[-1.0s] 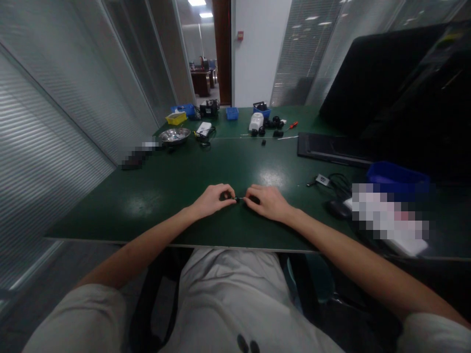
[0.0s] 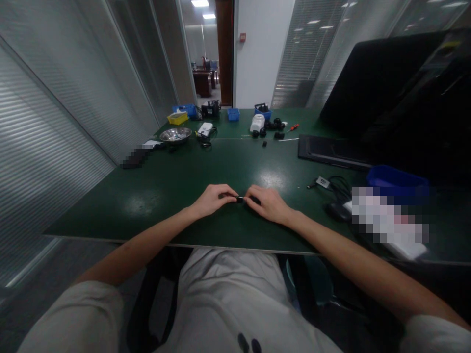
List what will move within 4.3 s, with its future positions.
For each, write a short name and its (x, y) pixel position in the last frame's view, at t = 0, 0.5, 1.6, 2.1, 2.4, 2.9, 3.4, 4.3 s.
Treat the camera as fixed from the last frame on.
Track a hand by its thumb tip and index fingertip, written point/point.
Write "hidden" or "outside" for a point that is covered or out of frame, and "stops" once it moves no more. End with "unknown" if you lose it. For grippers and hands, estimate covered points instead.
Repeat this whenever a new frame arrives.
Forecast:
small black plastic part: (240, 200) (239, 202) (237, 201) (237, 201) (239, 202) (233, 196) (117, 181) (110, 182)
left hand: (236, 200)/(238, 198) (238, 203)/(240, 202) (235, 192)/(236, 193) (231, 189)/(236, 190) (239, 206)/(244, 202) (232, 199)/(237, 196) (121, 180)/(117, 179) (108, 183)/(106, 183)

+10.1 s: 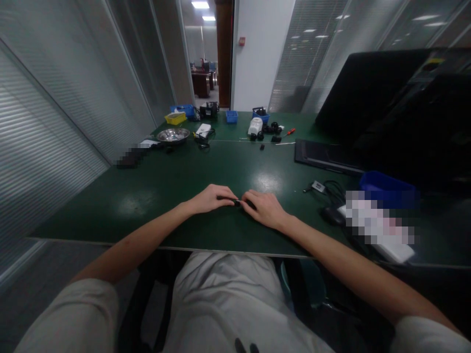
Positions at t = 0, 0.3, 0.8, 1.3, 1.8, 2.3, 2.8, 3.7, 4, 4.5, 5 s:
thin metal-tipped hand tool: (241, 203) (241, 202) (239, 202) (239, 201) (239, 202) (246, 194) (249, 190) stops
left hand: (234, 204)/(239, 202) (233, 204)/(240, 201) (234, 205)/(240, 202) (235, 203)/(241, 204) (233, 194)/(235, 195) (233, 204)/(240, 197) (235, 201)/(237, 199) unknown
right hand: (243, 203)/(244, 203) (242, 203)/(245, 204) (240, 205)/(243, 205) (241, 204)/(243, 204) (240, 204)/(243, 205) (247, 196)/(248, 198) stops

